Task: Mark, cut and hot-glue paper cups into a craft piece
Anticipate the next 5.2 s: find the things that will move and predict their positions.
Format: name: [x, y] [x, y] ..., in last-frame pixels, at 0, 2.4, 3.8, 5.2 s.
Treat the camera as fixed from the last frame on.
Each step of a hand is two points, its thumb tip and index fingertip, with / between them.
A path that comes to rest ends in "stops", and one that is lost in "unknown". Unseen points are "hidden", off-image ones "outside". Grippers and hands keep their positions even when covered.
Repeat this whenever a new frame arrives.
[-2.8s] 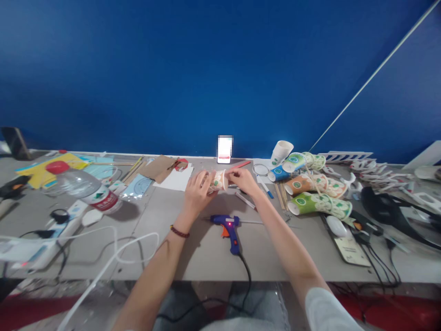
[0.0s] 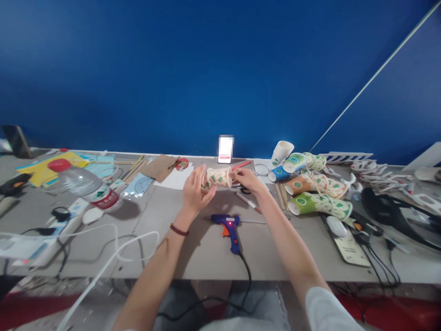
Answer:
left hand: [215, 186]/[206, 166] [197, 174]/[202, 175] [196, 174]/[200, 178] [205, 185]/[203, 175]
right hand: [227, 174]/[232, 177] [235, 164]/[236, 169] [233, 178]/[234, 162] unknown

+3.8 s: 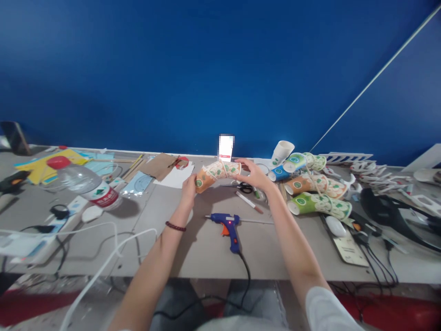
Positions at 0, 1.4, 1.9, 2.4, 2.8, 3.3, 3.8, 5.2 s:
orange leaf-patterned paper cup chain: [216, 172] [212, 175] [213, 175] [214, 175] [214, 174] [204, 174] stops
left hand: [196, 173]/[200, 177] [205, 184]/[203, 174] [205, 184]/[203, 174] [208, 183]/[208, 174] [218, 177]/[219, 170] [220, 162]/[220, 159] [217, 168]/[217, 166] [234, 174]/[232, 179]

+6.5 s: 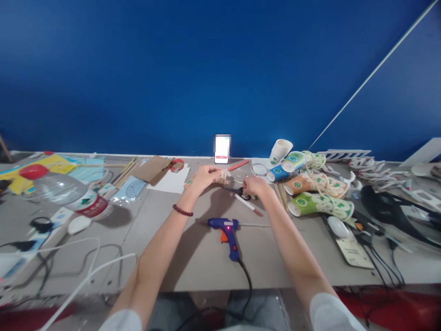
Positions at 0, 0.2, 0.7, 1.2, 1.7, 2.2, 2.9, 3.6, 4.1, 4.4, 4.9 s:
black-handled scissors: [240, 192] [239, 191] [244, 184] [243, 171] [231, 177] [230, 177] [228, 174] [228, 173] [229, 174] [228, 176] [226, 181]
small white paper piece: [226, 173] [225, 173] [224, 170] [223, 168] [222, 165] [222, 167] [224, 169] [223, 169] stops
left hand: [225, 173]/[224, 174] [223, 171]/[223, 172] [219, 166]/[216, 167] [217, 160]/[214, 165] [222, 163]/[218, 167] [224, 166]/[219, 164] [227, 167]/[222, 166] [224, 167]/[221, 166] [224, 167]/[221, 167] [214, 161]/[218, 161] [210, 162]/[220, 161]
right hand: [246, 193]/[244, 190] [247, 198]/[244, 192] [251, 190]/[249, 186] [239, 174]/[238, 173] [227, 181]/[230, 181] [226, 182]/[228, 181] [225, 179]/[228, 182] [225, 180]/[229, 182] [225, 182]/[229, 182] [224, 183]/[228, 184] [222, 187]/[227, 188]

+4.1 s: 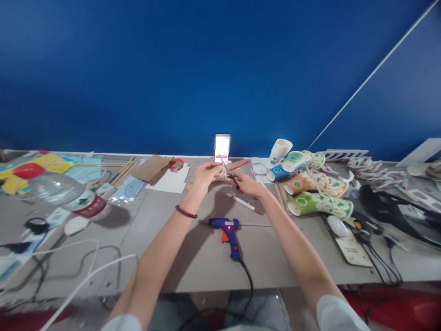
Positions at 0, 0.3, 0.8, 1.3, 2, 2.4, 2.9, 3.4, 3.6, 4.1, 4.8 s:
black-handled scissors: [229, 174] [229, 176] [227, 180] [238, 170] [254, 175] [253, 176] [254, 178] [255, 181] [254, 181] hidden hidden
small white paper piece: [224, 168] [222, 169] [221, 170] [223, 170] [232, 177] stops
left hand: [225, 166]/[221, 166] [215, 160]/[218, 161] [211, 161]/[221, 160] [215, 163]/[220, 161] [230, 178]/[231, 171] [225, 179]/[230, 176] [227, 177]/[229, 172] [230, 176]/[230, 172] [231, 175]/[229, 173] [234, 177]/[231, 178] [236, 176]/[234, 173]
right hand: [226, 181]/[229, 182] [224, 183]/[228, 183] [222, 187]/[228, 188] [232, 174]/[236, 177] [250, 180]/[257, 182] [250, 180]/[256, 182] [251, 181]/[257, 184] [255, 184]/[261, 186] [256, 186]/[259, 186] [237, 177]/[238, 178] [234, 176]/[235, 177]

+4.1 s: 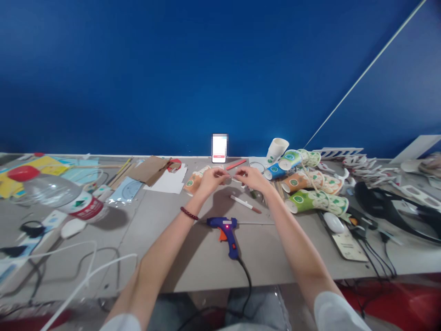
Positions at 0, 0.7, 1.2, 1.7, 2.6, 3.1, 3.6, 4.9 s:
white marker with brown cap: [245, 204] [245, 204] [245, 204] [245, 204] [237, 171] [238, 171] [248, 174] hidden
white marker with green tip: [250, 186] [250, 186] [250, 186] [250, 186] [250, 186] [250, 186] [250, 186] [242, 167]
green marker cap: [254, 194] [254, 194] [254, 194] [254, 194] [254, 194] [254, 194] [254, 194] [243, 179]
small white paper piece: [230, 176] [232, 174] [232, 176] [228, 178] [222, 169] stops
left hand: [231, 176]/[228, 177] [233, 176]/[231, 172] [233, 179]/[233, 177] [229, 180]/[226, 185] [222, 172]/[221, 174] [226, 181]/[224, 184] [227, 186]/[228, 188] [227, 178]/[225, 182]
right hand: [235, 176]/[235, 177] [232, 176]/[233, 176] [235, 176]/[236, 178] [233, 187]/[237, 187] [235, 170]/[233, 170] [237, 171]/[232, 175] [253, 178]/[250, 172] [240, 169]/[240, 172]

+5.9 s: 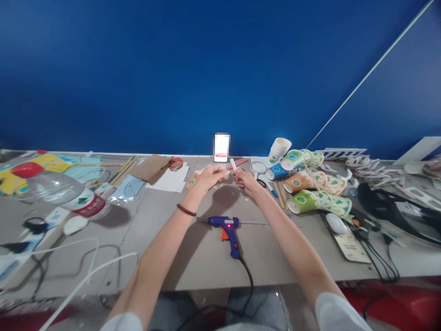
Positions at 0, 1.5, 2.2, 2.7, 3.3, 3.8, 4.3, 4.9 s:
white marker with green tip: hidden [264, 154] [251, 163] [248, 166] [247, 167] stops

